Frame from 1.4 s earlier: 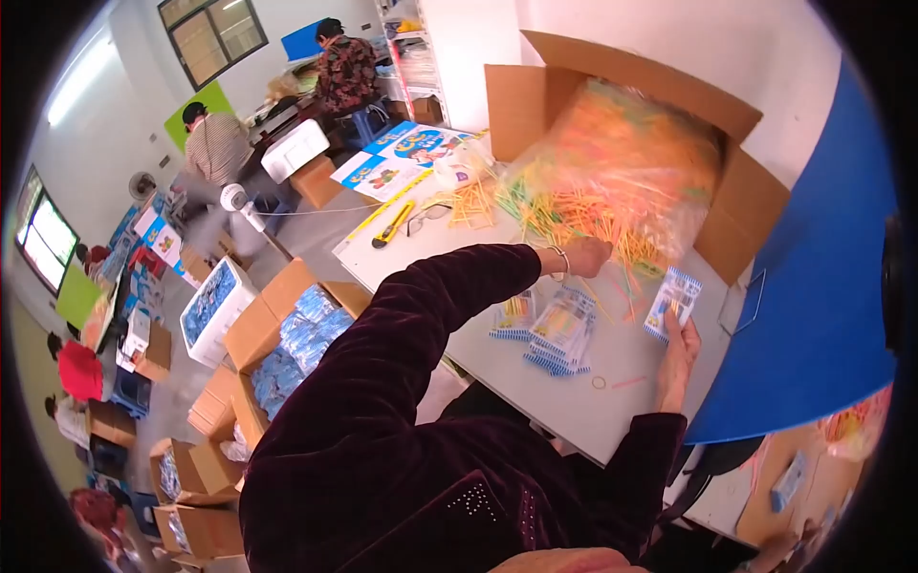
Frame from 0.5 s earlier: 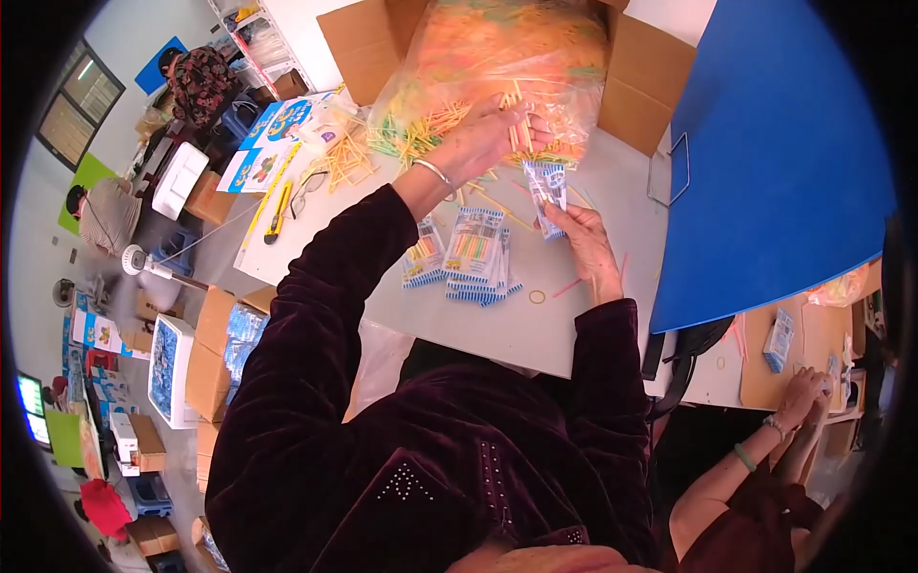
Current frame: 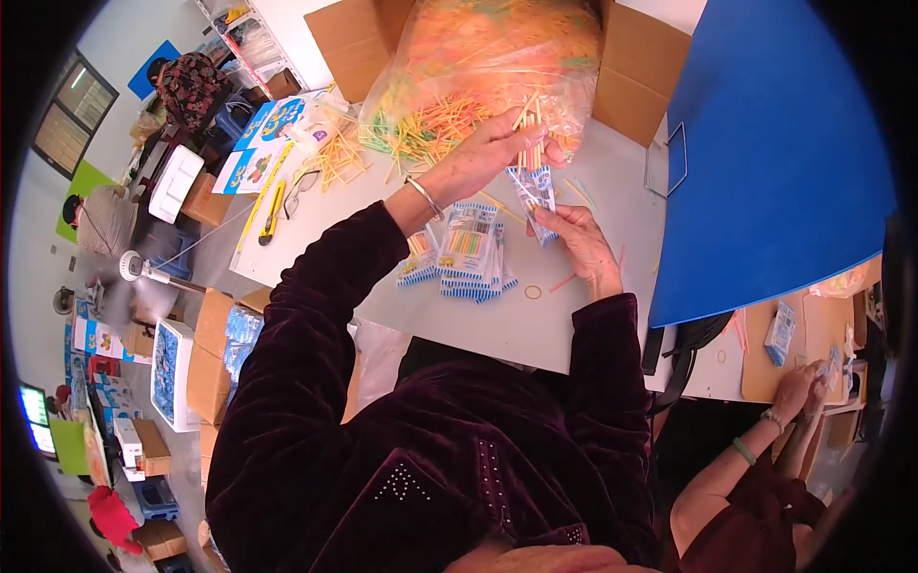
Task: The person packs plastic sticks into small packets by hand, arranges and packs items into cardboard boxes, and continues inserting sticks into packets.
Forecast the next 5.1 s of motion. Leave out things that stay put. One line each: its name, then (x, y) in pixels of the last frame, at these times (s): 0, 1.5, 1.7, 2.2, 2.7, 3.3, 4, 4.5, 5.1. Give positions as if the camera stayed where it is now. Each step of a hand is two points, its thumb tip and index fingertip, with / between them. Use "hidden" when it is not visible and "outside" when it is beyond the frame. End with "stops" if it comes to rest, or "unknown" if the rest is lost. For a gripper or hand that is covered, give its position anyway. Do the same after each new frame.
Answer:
blue-striped plastic packet: (535, 201) (539, 207) (540, 207) (547, 191) (560, 195) (575, 171) (563, 178) (550, 196) (552, 196)
bunch of colored plastic sticks: (531, 136) (531, 140) (532, 152) (549, 190) (560, 202) (573, 178) (563, 185) hidden hidden
left hand: (541, 128)/(554, 139) (539, 140)/(548, 147) (545, 149)/(554, 157) (541, 134)/(553, 142) (564, 169)/(577, 151) (572, 173)/(577, 156) (563, 178)/(570, 159) (574, 157)/(578, 147) (548, 140)/(555, 148)
right hand: (539, 212)/(531, 222) (542, 218)/(530, 216) (541, 217)/(529, 215) (558, 193)/(545, 185) (575, 187)/(559, 180) (583, 185)/(569, 173) (565, 193)/(557, 185) (553, 206)/(544, 203) (557, 202)/(545, 197)

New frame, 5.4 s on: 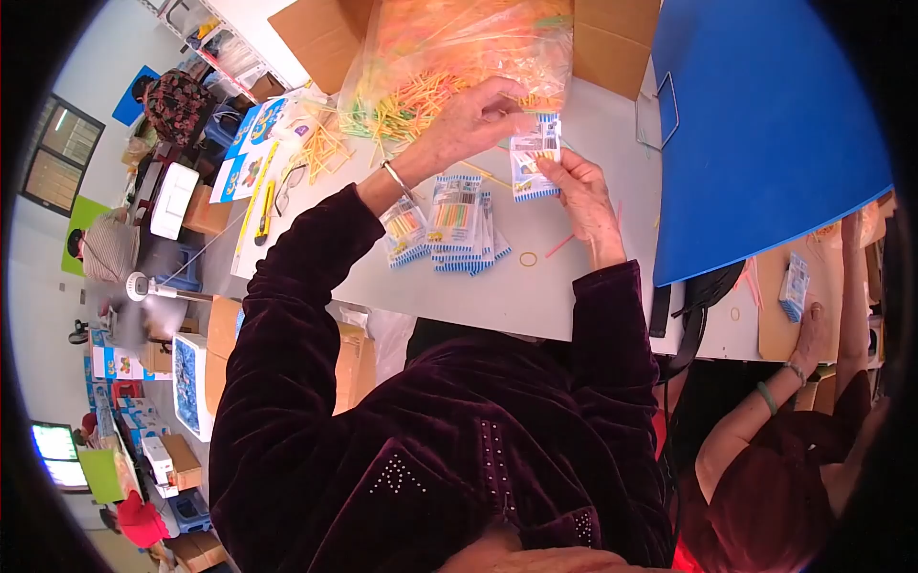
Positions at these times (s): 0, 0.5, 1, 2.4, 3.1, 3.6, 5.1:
blue-striped plastic packet: (535, 158) (545, 144) (548, 155) (652, 134) (603, 146) (597, 152) (555, 175)
left hand: (524, 121)/(522, 104) (531, 151)/(538, 132) (532, 156)/(526, 156) (603, 232)/(609, 224) (537, 184)/(544, 179) (535, 180)/(540, 172) (544, 134)/(550, 136)
right hand: (543, 160)/(530, 151) (548, 161)/(538, 151) (538, 173)/(532, 166) (641, 143)/(633, 140) (597, 154)/(589, 153) (591, 162)/(585, 158) (560, 178)/(547, 175)

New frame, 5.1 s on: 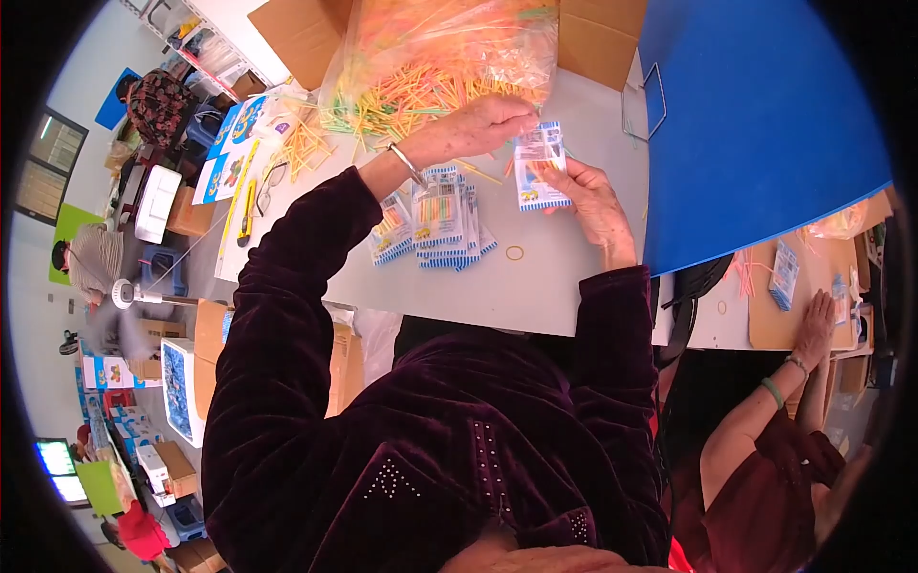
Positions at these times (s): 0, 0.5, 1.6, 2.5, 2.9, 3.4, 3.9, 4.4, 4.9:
blue-striped plastic packet: (541, 168) (541, 158) (544, 144) (544, 148) (544, 143) (531, 151) (518, 158) (509, 165) (466, 180)
left hand: (530, 126)/(535, 127) (531, 126)/(534, 110) (531, 143)/(539, 136) (535, 152)/(540, 123) (523, 150)/(525, 116) (520, 162)/(530, 134) (528, 161)/(530, 132) (518, 154)/(524, 126) (470, 152)/(483, 136)
right hand: (547, 170)/(533, 168) (555, 159)/(538, 158) (564, 150)/(544, 142) (537, 166)/(532, 159) (544, 162)/(538, 154) (537, 167)/(530, 156) (531, 172)/(526, 174) (520, 178)/(514, 182) (484, 194)/(479, 203)

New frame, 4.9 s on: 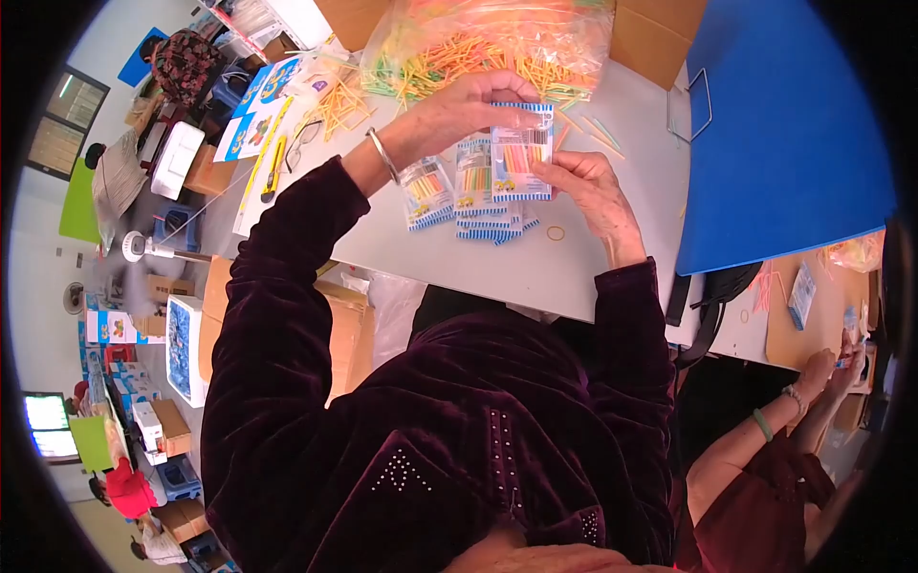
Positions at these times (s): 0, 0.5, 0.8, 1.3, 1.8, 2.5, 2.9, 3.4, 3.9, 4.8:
blue-striped plastic packet: (522, 152) (473, 151) (488, 184) (484, 186) (490, 192) (487, 220) (503, 226) (394, 192) (427, 184) (229, 361)
large stack of filled packets: (485, 192) (485, 192) (485, 192) (484, 202) (491, 204) (493, 221) (509, 227) (399, 194) (431, 187) (231, 361)
small stack of filled packets: (426, 191) (426, 191) (426, 191) (426, 191) (426, 191) (426, 191) (426, 191) (430, 191) (433, 191) (234, 362)
left hand: (532, 123)/(543, 109) (485, 128)/(496, 121) (493, 164)/(505, 142) (473, 201)/(479, 146) (483, 216)/(463, 134) (469, 242)/(453, 167) (497, 249)/(488, 193) (395, 194)/(390, 161) (433, 195)/(395, 166) (227, 354)/(207, 364)
right hand: (538, 168)/(531, 177) (551, 162)/(541, 172) (508, 186)/(527, 193) (485, 197)/(507, 181) (493, 214)/(512, 192) (501, 235)/(518, 192) (498, 250)/(511, 220) (438, 182)/(448, 145) (431, 179)/(432, 169) (455, 186)/(462, 160)

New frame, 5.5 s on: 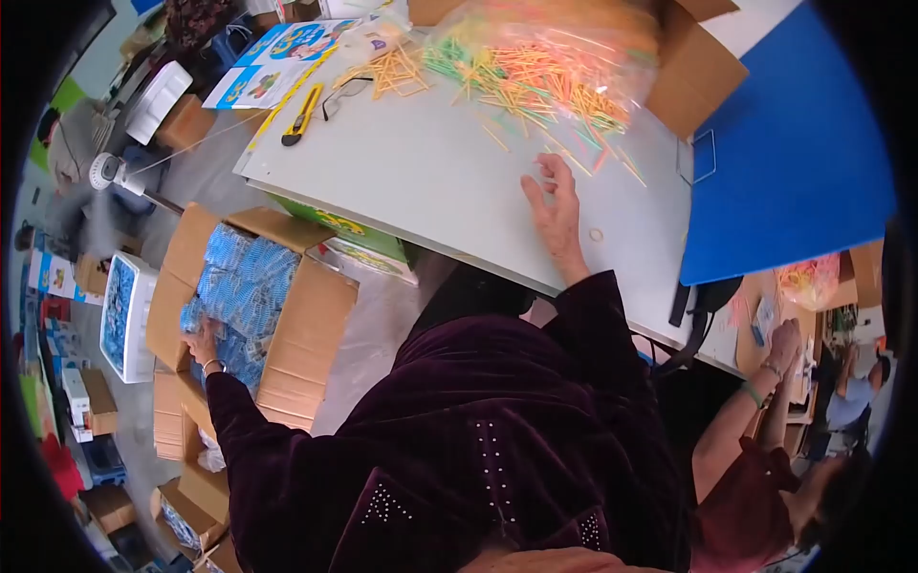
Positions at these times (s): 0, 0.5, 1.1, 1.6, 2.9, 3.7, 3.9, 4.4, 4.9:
left hand: (206, 313)/(184, 322) (368, 241)/(357, 191) (420, 231)/(473, 194) (413, 233)/(467, 190) (416, 236)/(427, 200) (415, 236)/(424, 199) (416, 236)/(425, 198) (413, 236)/(429, 196) (416, 240)/(433, 195)
right hand: (530, 181)/(545, 160) (608, 242)/(613, 226) (602, 241)/(609, 229) (609, 234)/(609, 224) stops

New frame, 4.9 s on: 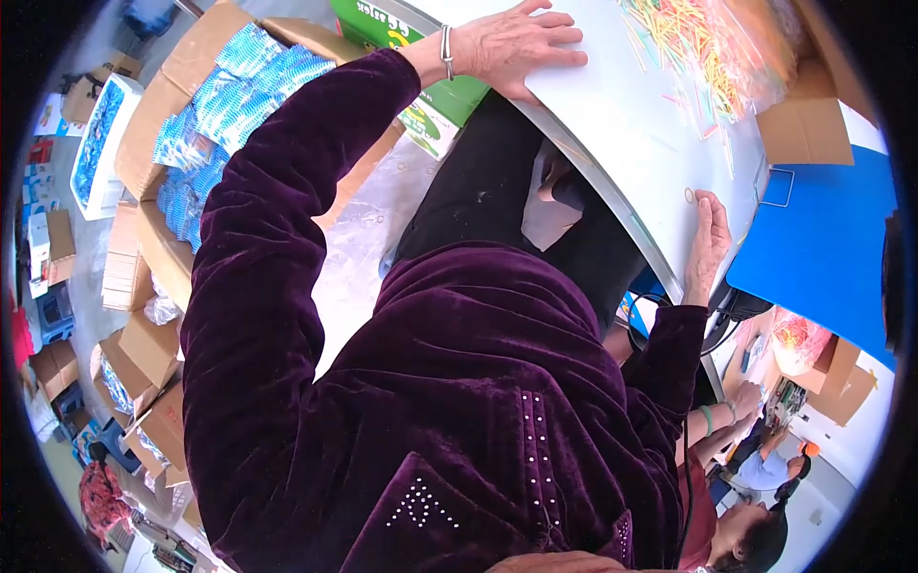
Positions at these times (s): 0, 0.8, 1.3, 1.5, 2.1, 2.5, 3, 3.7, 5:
left hand: (531, 100)/(583, 63) (533, 90)/(599, 67) (533, 92)/(607, 69) (539, 98)/(611, 73) (562, 113)/(616, 76) (559, 116)/(617, 80) (534, 123)/(615, 96) (265, 296)/(215, 285) (262, 287)/(241, 290)
right hand: (705, 202)/(699, 193) (701, 205)/(702, 197) (697, 207)/(700, 199) (703, 211)/(702, 202) (650, 319)/(642, 310) (592, 300)/(587, 294) (724, 228)/(716, 221) (383, 137)/(368, 113) (414, 125)/(378, 107)

